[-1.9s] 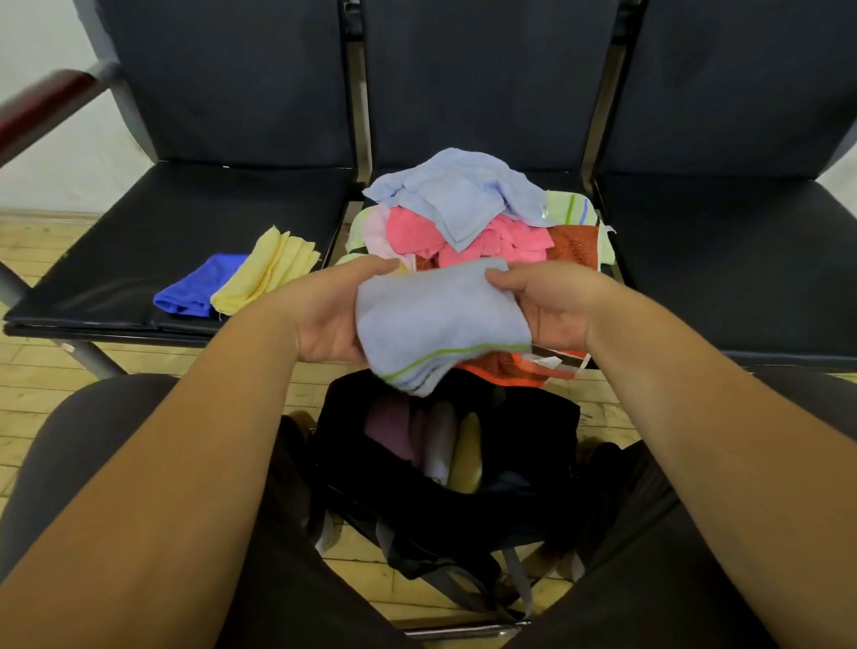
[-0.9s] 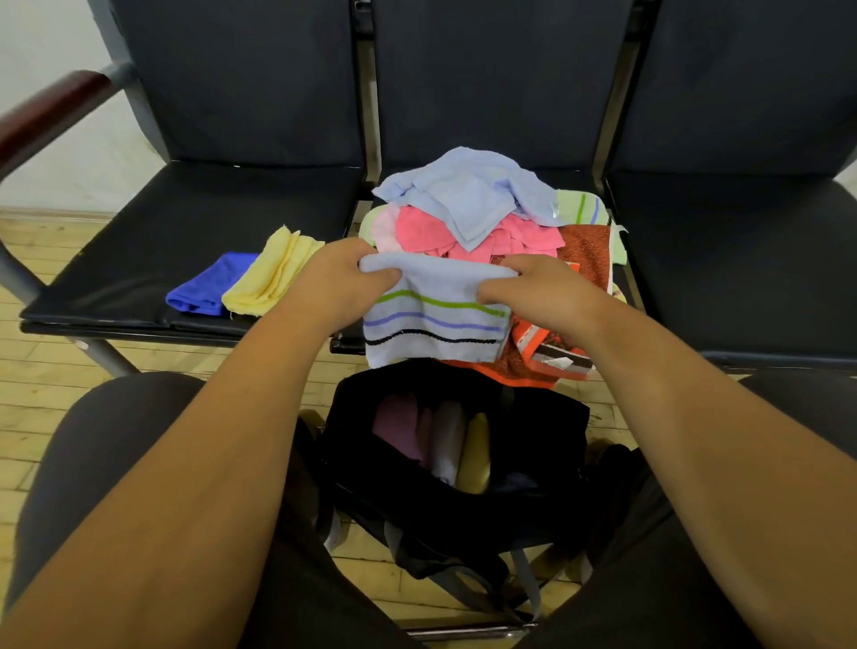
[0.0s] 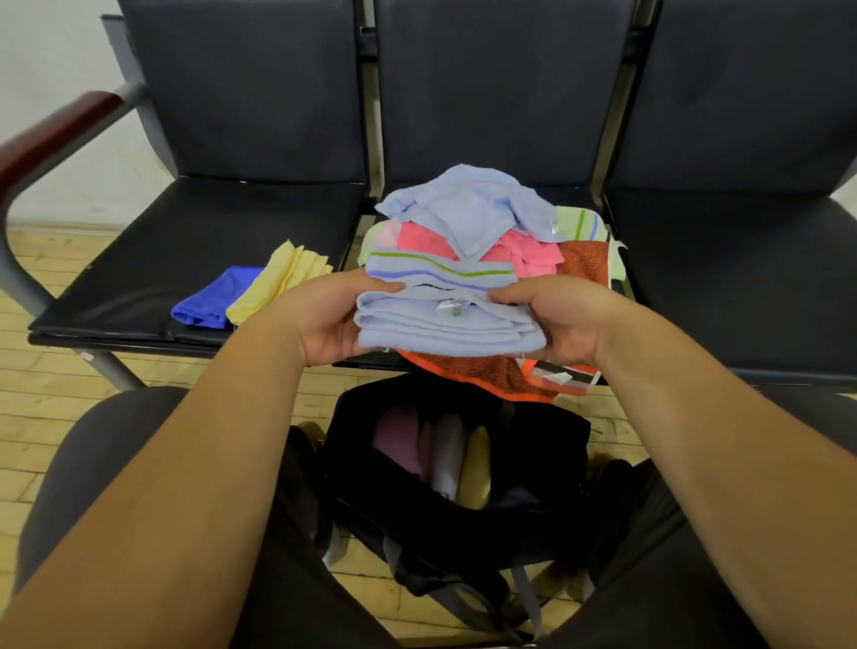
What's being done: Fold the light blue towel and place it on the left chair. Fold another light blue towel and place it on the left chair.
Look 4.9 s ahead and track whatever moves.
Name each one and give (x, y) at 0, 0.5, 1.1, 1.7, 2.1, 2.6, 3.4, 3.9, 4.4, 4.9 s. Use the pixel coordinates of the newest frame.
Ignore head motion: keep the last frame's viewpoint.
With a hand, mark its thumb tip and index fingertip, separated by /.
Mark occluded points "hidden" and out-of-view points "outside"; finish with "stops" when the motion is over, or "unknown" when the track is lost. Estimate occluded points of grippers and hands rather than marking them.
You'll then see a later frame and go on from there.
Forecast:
light blue towel with stripes: (449, 308) (444, 290) (424, 322) (256, 237) (201, 246) (214, 272) (222, 274) stops
left hand: (402, 290)/(415, 286) (361, 297)/(410, 265) (404, 337)/(407, 335) (236, 239)/(228, 253) (187, 269)/(178, 272) (189, 288)/(172, 289) (421, 280)/(417, 292) (473, 272)/(474, 271) (476, 228)/(481, 217) (510, 209)/(518, 229)
right hand: (488, 299)/(472, 301) (529, 237)/(489, 256) (460, 294)/(455, 292) (312, 228)/(318, 223) (241, 230)/(244, 223) (245, 248)/(255, 238) (472, 258)/(474, 263) (518, 288)/(517, 293) (521, 256)/(515, 240) (516, 255)/(511, 264)

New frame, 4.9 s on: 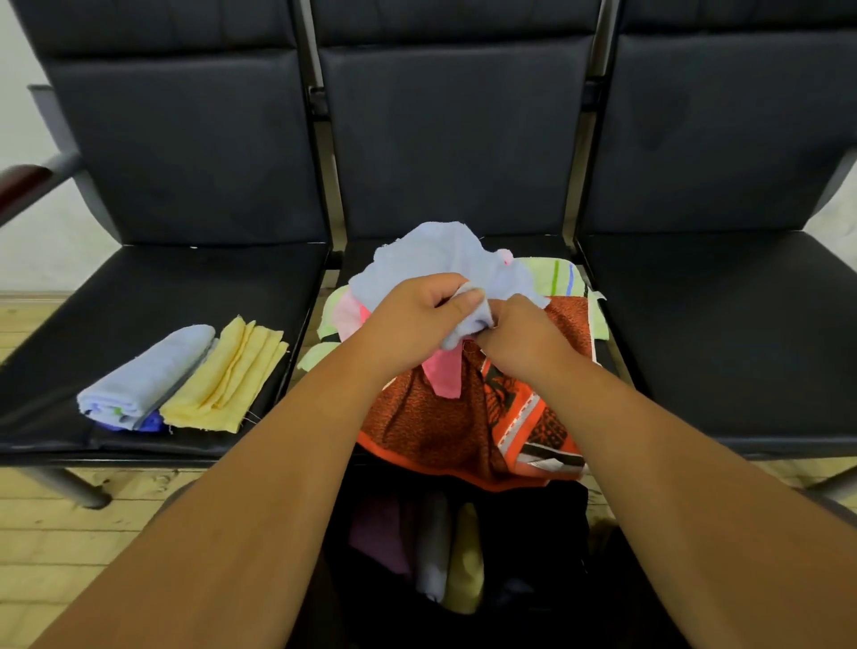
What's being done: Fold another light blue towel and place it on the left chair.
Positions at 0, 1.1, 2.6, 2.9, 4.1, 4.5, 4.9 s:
plain light blue towel: (445, 268) (442, 22) (444, 28) (440, 53) (445, 144) (385, 138) (367, 134)

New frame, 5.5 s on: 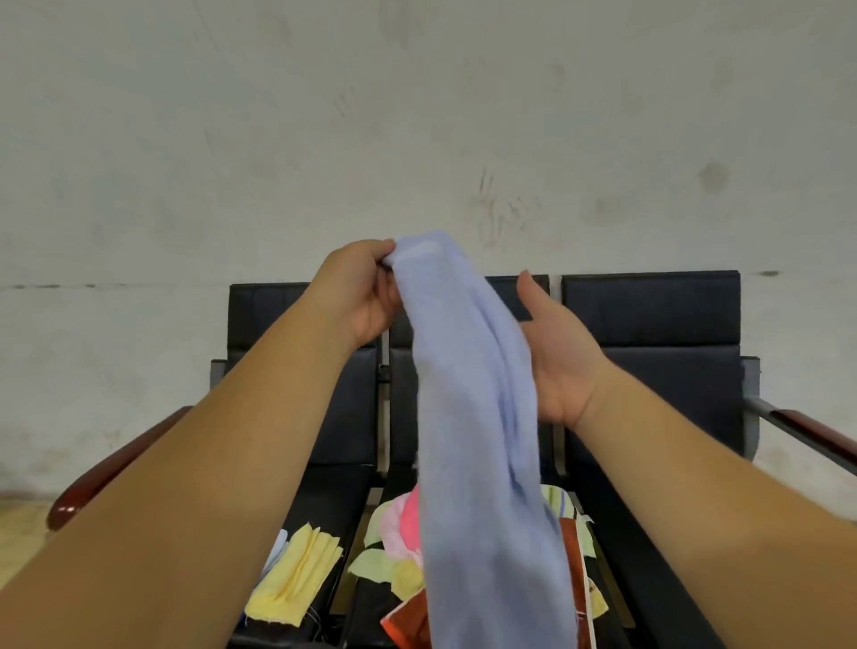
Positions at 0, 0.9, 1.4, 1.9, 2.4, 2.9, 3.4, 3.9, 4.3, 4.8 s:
plain light blue towel: (479, 442) (458, 570) outside outside outside outside outside (445, 647) (445, 639) (443, 639)
left hand: (397, 257)/(412, 259) (409, 465)/(458, 500) (410, 614)/(440, 571) (432, 630)/(414, 572) outside outside outside/(417, 637) (404, 593)/(411, 573) (409, 582)/(403, 582) (404, 548)/(405, 551)
right hand: (521, 270)/(445, 318) (508, 451)/(485, 463) (486, 579)/(469, 573) (473, 607)/(461, 593) outside outside outside (488, 597)/(474, 582) (479, 588)/(480, 587) (478, 540)/(466, 544)

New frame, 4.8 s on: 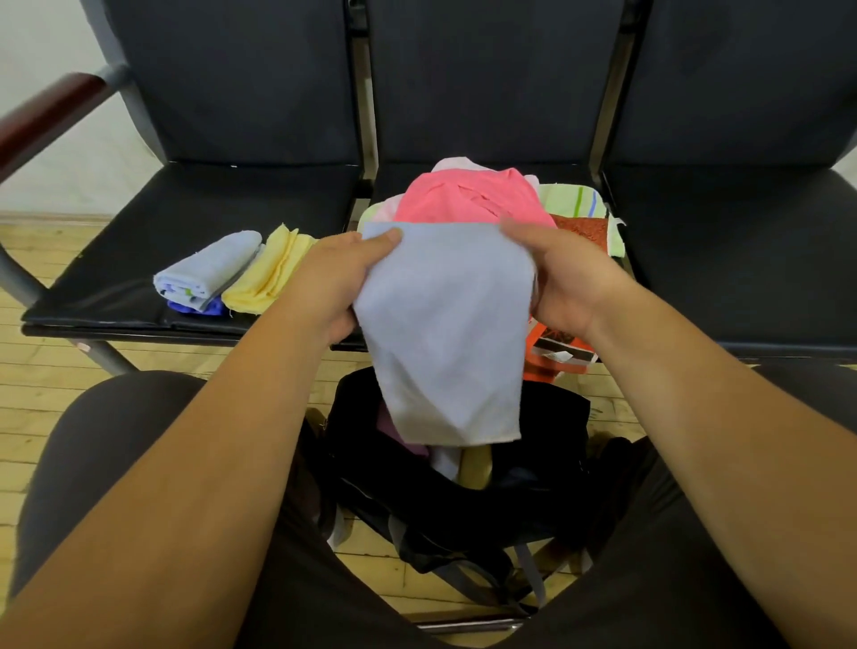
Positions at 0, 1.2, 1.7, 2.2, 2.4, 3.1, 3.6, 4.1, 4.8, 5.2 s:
plain light blue towel: (447, 328) (482, 308) (451, 294) (447, 321) (454, 276) (460, 251) (444, 289) (346, 265) (265, 247) (275, 247)
left hand: (396, 232)/(398, 239) (429, 260)/(431, 256) (408, 272)/(406, 275) (417, 259)/(415, 275) (408, 233)/(427, 243) (388, 254)/(407, 219) (412, 293)/(418, 291) (310, 275)/(314, 275) (251, 265)/(240, 281) (250, 263)/(240, 283)
right hand: (501, 221)/(482, 230) (511, 245)/(513, 254) (495, 281)/(489, 270) (486, 272)/(486, 270) (505, 222)/(482, 246) (524, 232)/(496, 218) (481, 263)/(472, 251) (376, 230)/(377, 226) (273, 210)/(279, 204) (285, 212)/(299, 215)

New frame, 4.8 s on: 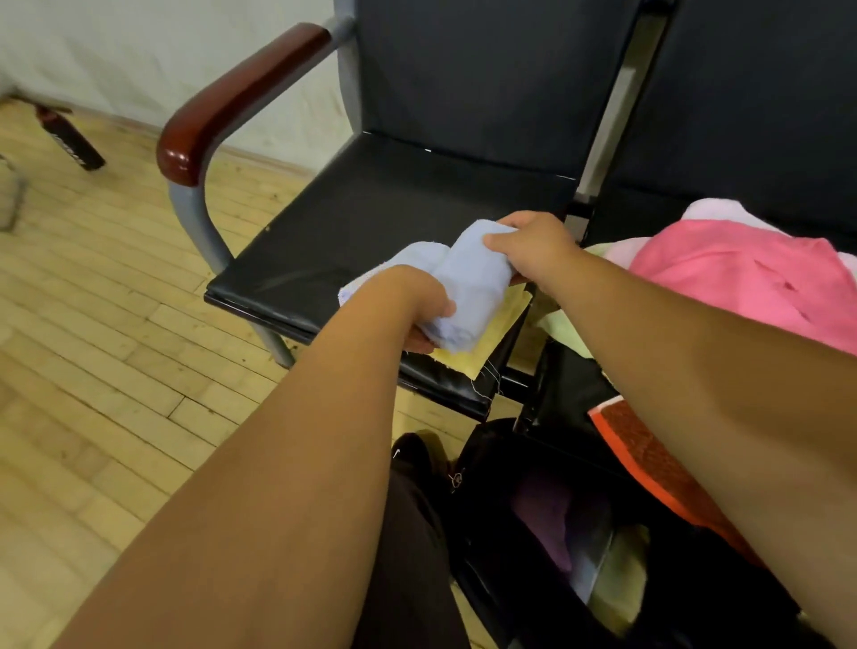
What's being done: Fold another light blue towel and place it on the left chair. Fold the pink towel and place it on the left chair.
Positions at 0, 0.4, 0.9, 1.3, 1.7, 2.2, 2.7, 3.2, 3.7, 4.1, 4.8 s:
plain light blue towel: (469, 284) (481, 286) (480, 302) stops
bright pink towel: (750, 284) (750, 284) (750, 284) (750, 284) (761, 299) (800, 301) outside outside outside hidden hidden
left hand: (450, 305)/(431, 320) (449, 302)/(433, 324) (629, 338)/(604, 345) (711, 426)/(696, 376) (723, 456)/(754, 365) (851, 353)/outside outside unknown
right hand: (489, 237)/(493, 228) (501, 242)/(511, 244) (714, 318)/(701, 321) (811, 410)/(793, 411) outside/(824, 367) (809, 390)/(817, 345) outside outside unknown

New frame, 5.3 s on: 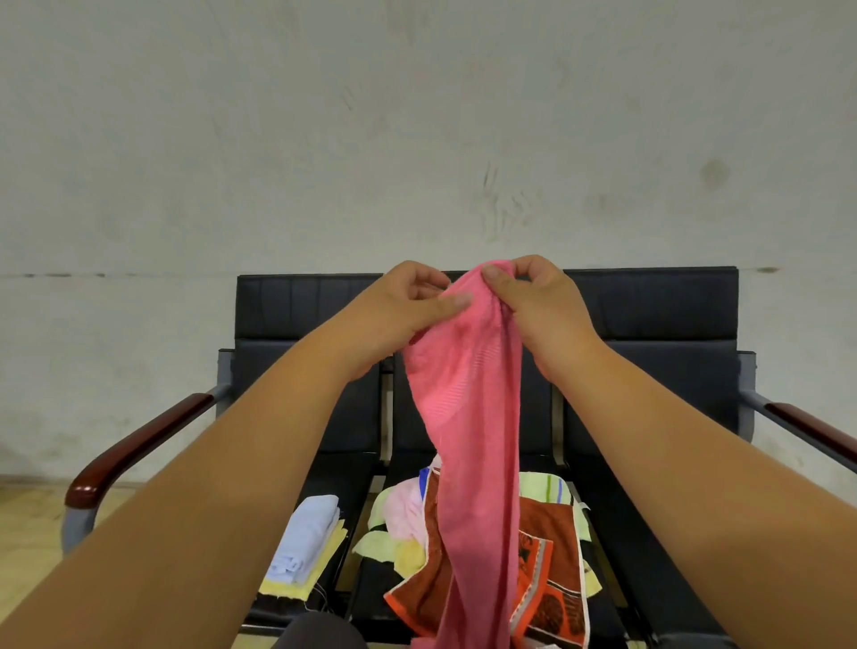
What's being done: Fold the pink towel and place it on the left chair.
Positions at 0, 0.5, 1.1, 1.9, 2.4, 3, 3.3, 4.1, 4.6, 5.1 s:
bright pink towel: (471, 448) (492, 449) (471, 439) (446, 497) (460, 533) outside outside (456, 587) outside (447, 603)
left hand: (469, 299)/(449, 282) (419, 297)/(426, 299) (421, 241)/(429, 260) (379, 368)/(394, 358) (435, 460)/(461, 483) (432, 586)/(449, 583) (417, 604)/(412, 609) (423, 537)/(417, 529) (431, 629)/(428, 621) (422, 551)/(415, 557)
right hand: (490, 264)/(494, 271) (522, 263)/(531, 280) (527, 246)/(522, 267) (488, 381)/(446, 388) (519, 423)/(504, 439) (466, 585)/(459, 597) (449, 613)/(461, 624) (486, 536)/(482, 536) (475, 646)/(468, 641) (480, 555)/(477, 559)

